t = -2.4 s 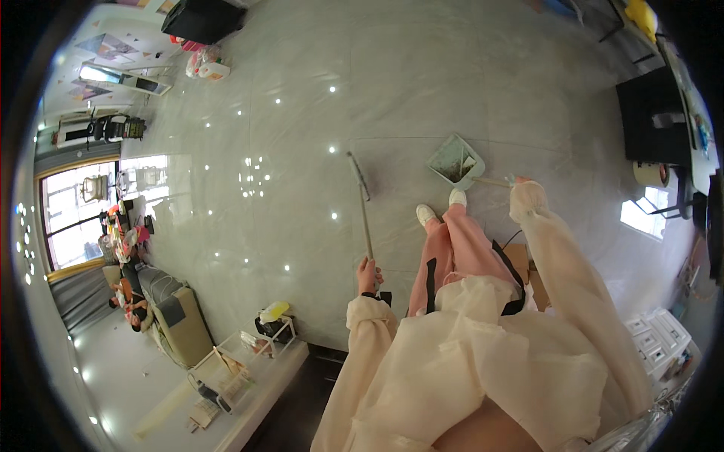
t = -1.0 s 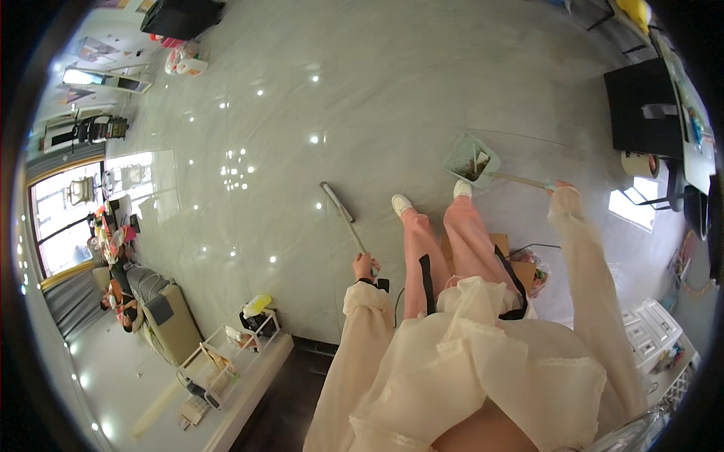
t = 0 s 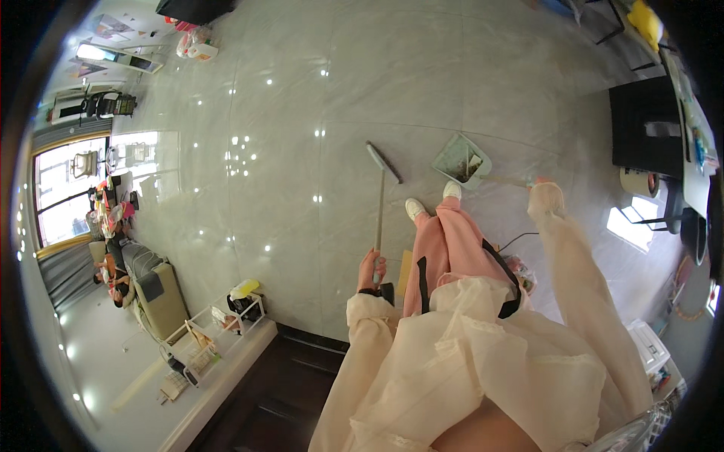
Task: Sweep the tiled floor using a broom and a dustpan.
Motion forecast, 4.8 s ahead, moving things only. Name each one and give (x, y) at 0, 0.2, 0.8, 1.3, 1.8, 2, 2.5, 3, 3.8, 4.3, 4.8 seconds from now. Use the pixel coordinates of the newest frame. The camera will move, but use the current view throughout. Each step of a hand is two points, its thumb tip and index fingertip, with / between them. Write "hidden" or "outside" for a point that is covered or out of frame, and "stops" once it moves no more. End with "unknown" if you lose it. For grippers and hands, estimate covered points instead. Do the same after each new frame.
long-handled grey-green broom: (382, 171) (349, 195) (322, 275) (346, 266) (389, 233) (393, 220) (417, 175) (357, 159) (419, 156) (482, 178) (450, 200)
pale green long-handled dustpan: (463, 162) (456, 166) (442, 178) (470, 177) (508, 168) (510, 164) (507, 154) (498, 150) (508, 154) (532, 171) (517, 175)
left hand: (377, 253)/(375, 245) (358, 273)/(357, 266) (351, 301)/(351, 302) (381, 296)/(380, 295) (414, 258)/(414, 263) (414, 242)/(412, 247) (432, 229)/(429, 225) (373, 216)/(368, 213) (441, 235)/(431, 226) (489, 257)/(480, 248) (462, 273)/(454, 267)
right hand: (535, 190)/(539, 186) (528, 197)/(533, 193) (541, 206)/(544, 198) (554, 211)/(558, 203) (572, 197)/(575, 197) (565, 195)/(570, 195) (563, 189)/(568, 187) (569, 189)/(575, 191) (577, 187)/(581, 183) (584, 194)/(586, 191) (578, 209)/(582, 205)

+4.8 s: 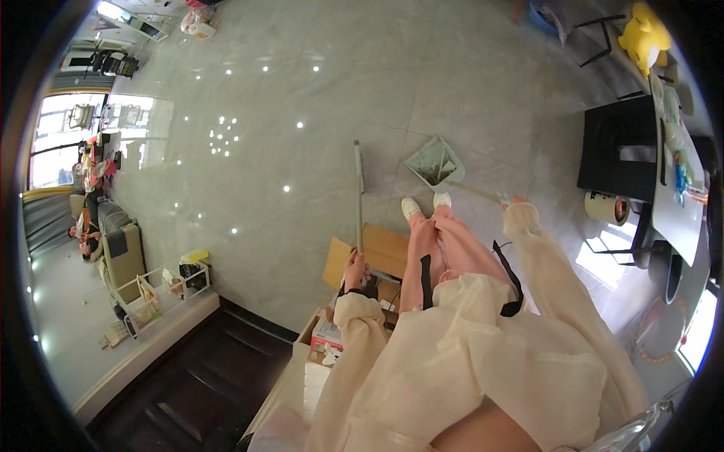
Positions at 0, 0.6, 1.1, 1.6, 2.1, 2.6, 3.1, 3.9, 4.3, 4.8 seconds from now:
long-handled grey-green broom: (360, 181) (322, 214) (359, 204) (435, 186) (439, 175) (372, 144) (394, 145) (500, 195) (502, 199) (430, 200)
pale green long-handled dustpan: (436, 164) (458, 173) (493, 172) (514, 173) (512, 172) (500, 174) (519, 183) (551, 192) (546, 196) (535, 200)
left hand: (362, 255)/(358, 249) (347, 259)/(347, 257) (387, 250)/(386, 246) (454, 245)/(454, 242) (434, 248)/(432, 243) (387, 201)/(382, 197) (406, 216)/(399, 209) (498, 278)/(493, 271) (498, 275)/(495, 279) (444, 282)/(446, 286)
right hand: (505, 207)/(512, 204) (538, 212)/(548, 202) (563, 206)/(570, 201) (565, 205)/(566, 199) (565, 203)/(566, 199) (576, 228)/(581, 227) (590, 228)/(591, 227) (599, 223)/(602, 222) (597, 228)/(601, 227) (592, 239)/(595, 233)

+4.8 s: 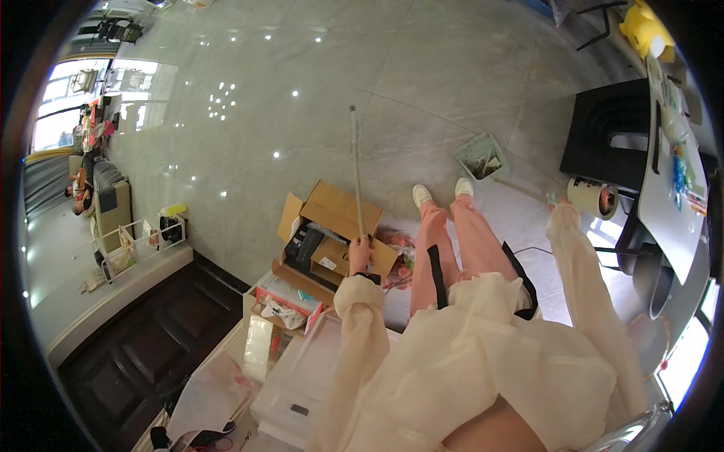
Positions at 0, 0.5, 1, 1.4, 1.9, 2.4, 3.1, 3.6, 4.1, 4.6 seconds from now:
long-handled grey-green broom: (355, 147) (328, 173) (392, 180) (460, 180) (474, 175) (464, 155) (459, 64) (476, 84) (508, 152) (515, 181)
pale green long-handled dustpan: (482, 158) (469, 157) (495, 163) (512, 174) (518, 178) (521, 174) (526, 163) (528, 159) (540, 179) (540, 198)
left hand: (365, 236)/(369, 242) (353, 234)/(350, 228) (415, 249)/(414, 241) (472, 253)/(462, 242) (476, 253)/(468, 244) (452, 231)/(450, 227) (441, 118)/(434, 113) (453, 156)/(449, 148) (474, 235)/(470, 221) (484, 265)/(484, 258)
right hand: (554, 210)/(559, 205) (545, 215)/(549, 211) (567, 199)/(571, 195) (561, 200)/(565, 196) (562, 212)/(561, 207) (564, 227)/(570, 227) (560, 222)/(564, 224) (564, 220)/(569, 224) (563, 220)/(563, 217) (562, 243)/(563, 240)

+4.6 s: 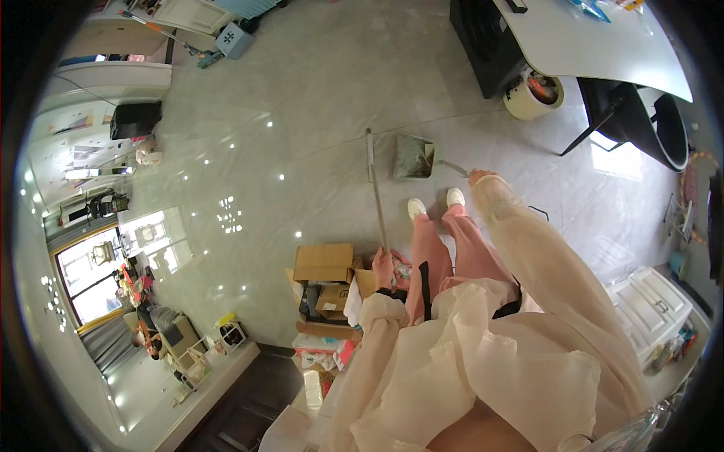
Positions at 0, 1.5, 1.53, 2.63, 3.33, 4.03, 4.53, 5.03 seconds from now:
long-handled grey-green broom: (372, 166) (351, 201) (354, 198) (406, 200) (366, 181) (402, 189) (493, 220) (473, 213)
pale green long-handled dustpan: (414, 158) (437, 187) (438, 188) (461, 194) (470, 201) (481, 204) (505, 212) (496, 211)
left hand: (390, 253)/(391, 246) (386, 255)/(385, 250) (388, 255)/(387, 250) (384, 276)/(378, 264) (380, 249)/(375, 239) (403, 261)/(401, 252) (450, 301)/(446, 286) (428, 296)/(425, 282)
right hand: (473, 180)/(477, 174) (492, 229)/(499, 225) (493, 228)/(500, 224) (489, 227)/(492, 223) (528, 241)/(530, 237) (526, 237)/(530, 235) (517, 235)/(520, 233) (521, 237)/(524, 236)

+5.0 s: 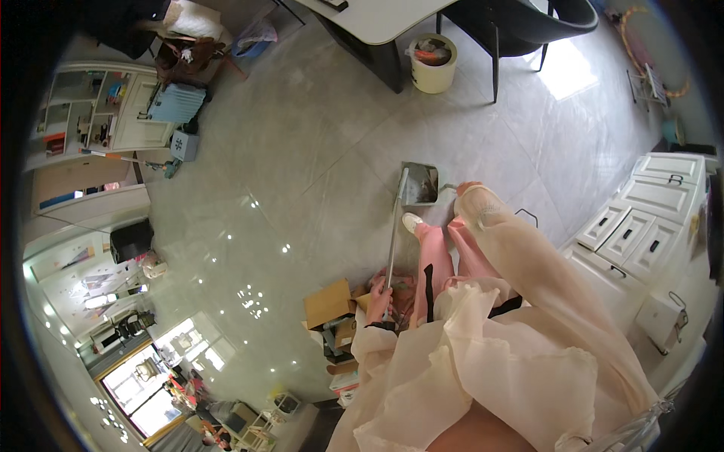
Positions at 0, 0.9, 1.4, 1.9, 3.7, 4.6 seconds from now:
long-handled grey-green broom: (399, 197) (343, 206) (391, 177) (468, 159) (416, 146) (440, 83)
pale green long-handled dustpan: (421, 184) (433, 170) (465, 146) (489, 139) (461, 136) (500, 104)
left hand: (391, 290)/(387, 279) (375, 268)/(368, 259) (424, 243)/(417, 234) (467, 239)/(459, 229) (419, 233)/(413, 223) (450, 145)/(440, 138)
right hand: (458, 195)/(463, 192) (517, 176)/(523, 172) (529, 157)/(531, 156) (512, 171)/(511, 172) (537, 155)/(542, 155) (540, 139)/(545, 142)

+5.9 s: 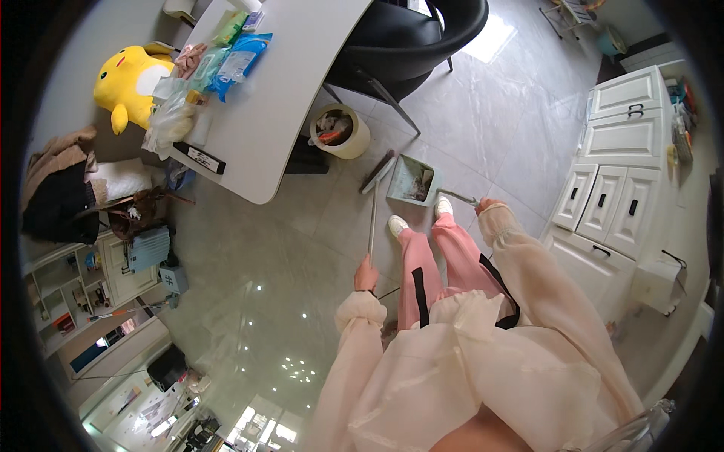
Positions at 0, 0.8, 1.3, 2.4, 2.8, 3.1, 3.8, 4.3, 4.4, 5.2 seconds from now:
long-handled grey-green broom: (377, 181) (320, 217) (358, 214) (406, 228) (367, 251) (370, 248) (427, 244) (443, 244) (435, 241) (397, 203)
pale green long-handled dustpan: (414, 182) (404, 191) (419, 195) hidden hidden (449, 238) (468, 235) (472, 234) (471, 234) (478, 192)
left hand: (372, 267)/(369, 253) (350, 283)/(344, 274) (389, 287)/(380, 276) (404, 315)/(396, 304) (394, 309)/(387, 299) (400, 312)/(392, 302) (431, 323)/(423, 309) (422, 325)/(416, 309) (415, 322)/(409, 306) (396, 275)/(387, 261)

